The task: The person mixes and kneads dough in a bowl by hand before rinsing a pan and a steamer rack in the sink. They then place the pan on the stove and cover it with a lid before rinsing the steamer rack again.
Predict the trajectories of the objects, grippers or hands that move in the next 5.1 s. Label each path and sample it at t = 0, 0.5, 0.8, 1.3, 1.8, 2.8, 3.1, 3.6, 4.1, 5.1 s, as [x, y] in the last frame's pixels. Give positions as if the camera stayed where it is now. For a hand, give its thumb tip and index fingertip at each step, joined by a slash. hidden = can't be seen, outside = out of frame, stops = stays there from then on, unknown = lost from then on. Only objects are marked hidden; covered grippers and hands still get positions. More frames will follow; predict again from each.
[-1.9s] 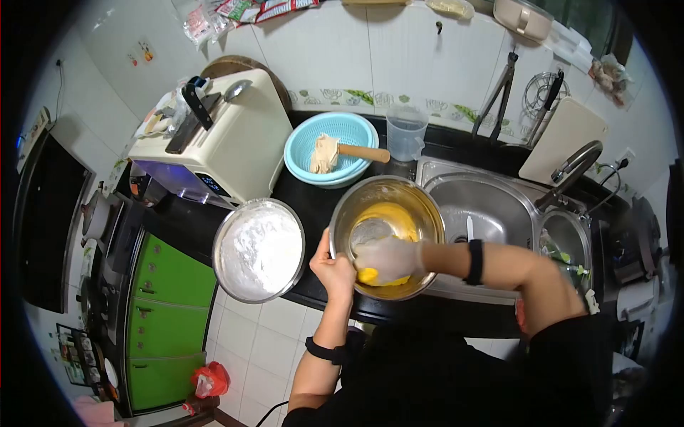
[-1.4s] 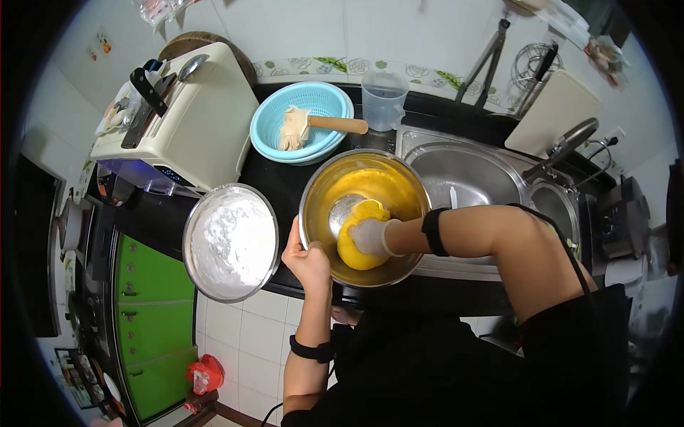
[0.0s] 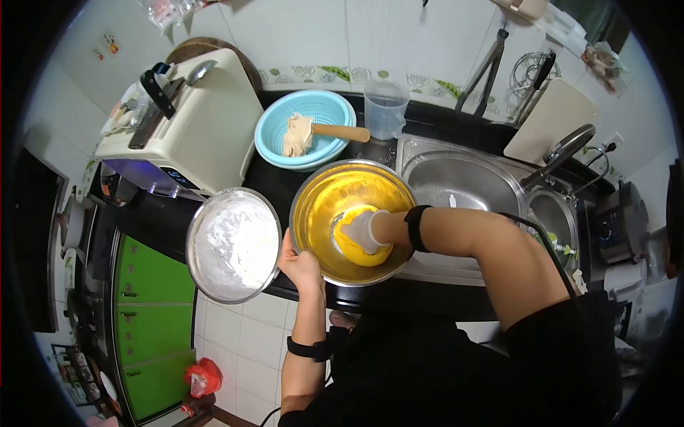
steel mixing bowl: [354, 222] [382, 231] [375, 228] [386, 231] [384, 234] [356, 229] stops
yellow dough: [361, 236] [373, 243] [371, 250] [375, 240] [377, 250] [352, 246] [358, 252] [365, 240] [365, 242] [360, 249]
left hand: [311, 240]/[303, 221] [333, 254]/[328, 215] [323, 247]/[316, 215] [333, 251]/[331, 213] [333, 255]/[327, 219] [313, 251]/[298, 225] stops
right hand: [369, 248]/[354, 233] [348, 241]/[354, 226] [380, 269]/[371, 263] [380, 258]/[374, 250] [362, 236]/[362, 219] [367, 261]/[355, 257] [342, 266]/[331, 251] [387, 245]/[370, 246] [338, 227]/[350, 214] [356, 248]/[346, 245]

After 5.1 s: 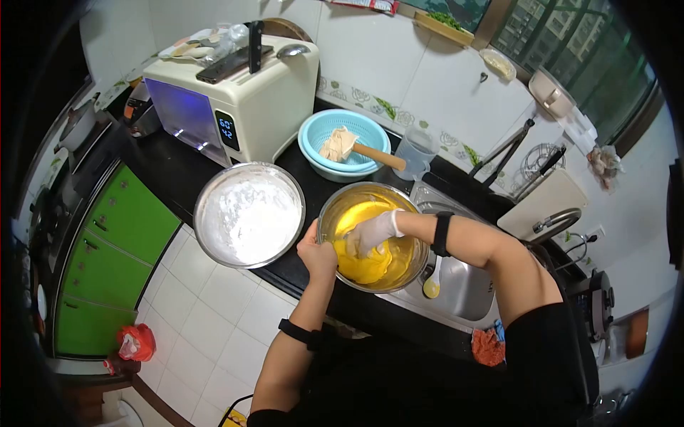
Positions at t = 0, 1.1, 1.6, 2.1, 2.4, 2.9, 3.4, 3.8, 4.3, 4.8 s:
steel mixing bowl: [373, 237] [373, 235] [374, 237] [370, 237] [371, 236] [374, 237] [380, 241] [383, 243] [386, 243] [389, 244]
yellow dough: [363, 259] [360, 258] [365, 258] [353, 259] [354, 260] [358, 254] [371, 253] [379, 253] [372, 259] [364, 259]
left hand: [328, 241]/[326, 215] [329, 242]/[327, 212] [326, 240]/[324, 215] [327, 239]/[322, 217] [326, 240]/[322, 217] [327, 243]/[325, 216] [335, 251]/[332, 224] [335, 253]/[330, 219] [339, 241]/[334, 233] [340, 247]/[335, 245]
right hand: [362, 257]/[351, 253] [370, 270]/[367, 264] [375, 235]/[382, 228] [354, 258]/[351, 239] [364, 269]/[357, 264] [384, 266]/[375, 250] [404, 249]/[404, 246] [408, 261]/[407, 253] [402, 241]/[402, 238] [368, 258]/[370, 238]

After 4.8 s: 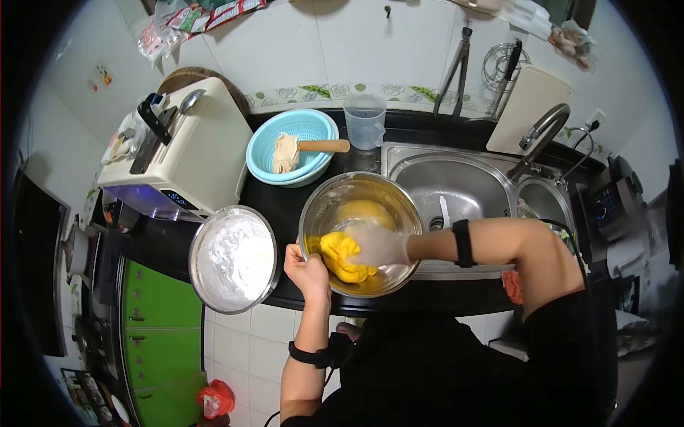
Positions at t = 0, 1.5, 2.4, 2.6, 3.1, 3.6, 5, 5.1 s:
steel mixing bowl: [361, 234] [347, 235] stops
yellow dough: [346, 256] [369, 260] [367, 245] [368, 245] [366, 246] [353, 255] stops
right hand: [349, 255]/[344, 234] [383, 263]/[370, 255] [373, 253]/[355, 248] [379, 254]/[362, 244] [342, 239]/[351, 229] [355, 258]/[332, 251] [374, 260]/[363, 257] [377, 259]/[364, 259]

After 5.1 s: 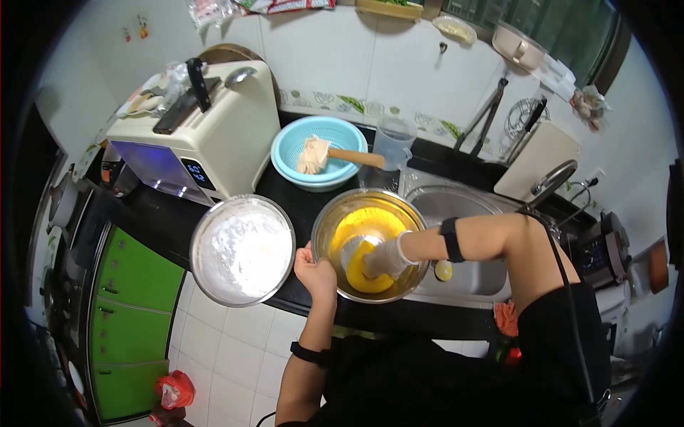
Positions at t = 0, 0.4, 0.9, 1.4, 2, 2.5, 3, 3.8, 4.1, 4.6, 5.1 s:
steel mixing bowl: [371, 246] [369, 245] [358, 221] stops
yellow dough: [367, 268] [370, 270] [366, 240] stops
left hand: [322, 260]/[316, 260] [343, 282]/[346, 274] [349, 259]/[348, 254] [241, 375]/[239, 354] [116, 425]/[113, 420] unknown
right hand: [388, 275]/[374, 273] [385, 266]/[374, 260] [465, 207]/[426, 217] [457, 248]/[436, 245] [105, 321]/[104, 328] [60, 237]/[61, 247] [57, 246]/[59, 251] [50, 254]/[53, 255] [51, 244]/[54, 246] [55, 236]/[58, 238] [60, 231]/[60, 235]

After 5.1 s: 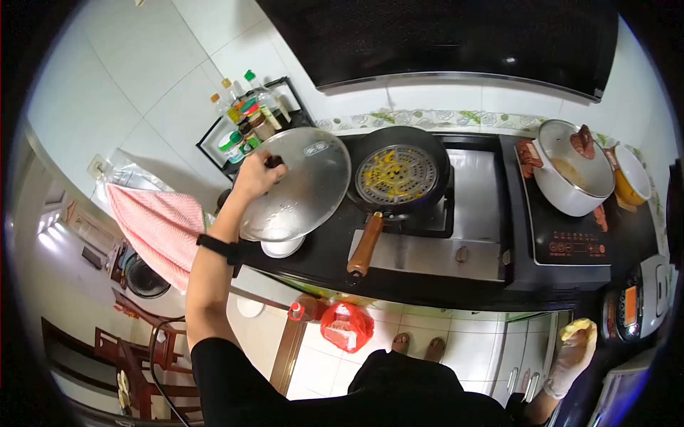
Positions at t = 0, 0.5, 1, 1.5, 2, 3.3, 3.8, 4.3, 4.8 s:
glass lid with black knob: [292, 184] [289, 238] [303, 228] [308, 232] [305, 235] hidden hidden hidden hidden
black wok with wooden handle: [399, 171] [399, 171] [399, 171] [399, 171] [397, 173] outside hidden hidden hidden
left hand: [284, 167]/[274, 161] [285, 229]/[274, 224] [305, 223]/[295, 216] [311, 227]/[301, 218] [354, 217]/[381, 232] outside unknown
right hand: [595, 333]/[585, 320] [559, 333]/[547, 318] [539, 359]/[528, 340] [543, 352]/[531, 334] [537, 398]/[530, 375] unknown

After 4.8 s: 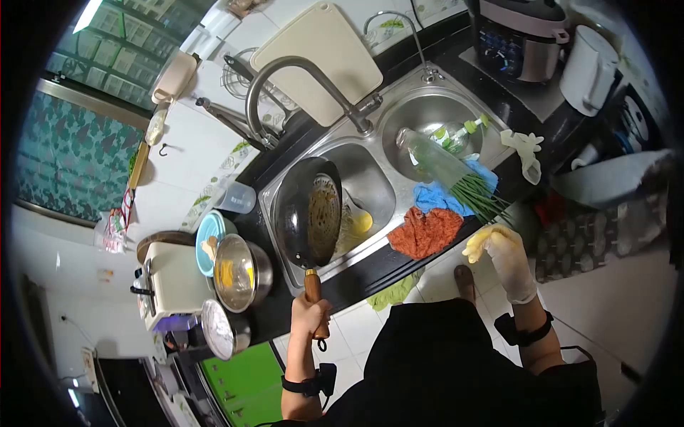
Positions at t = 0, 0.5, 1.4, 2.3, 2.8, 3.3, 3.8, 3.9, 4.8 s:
black wok with wooden handle: [308, 212] [317, 216] [292, 223] [309, 197] [297, 207] [256, 205] [279, 211] [297, 211] [331, 199]
perforated steel steamer rack: [324, 217] [348, 213] [348, 213] [348, 213] [348, 213] [348, 213] [348, 213] [348, 213] hidden
left hand: [326, 304]/[320, 301] [357, 312]/[347, 309] [343, 319]/[332, 315] [317, 301]/[325, 286] [360, 286]/[352, 283] [331, 289]/[318, 284] [326, 299]/[324, 289] [331, 299]/[334, 286] [381, 281]/[379, 271]
right hand: [491, 238]/[477, 247] [507, 229]/[493, 238] [415, 197]/[415, 201] [386, 111]/[388, 118] [429, 129]/[424, 134] [422, 138]/[416, 144] [418, 129]/[411, 136] [418, 128]/[412, 135] [410, 146]/[404, 153]

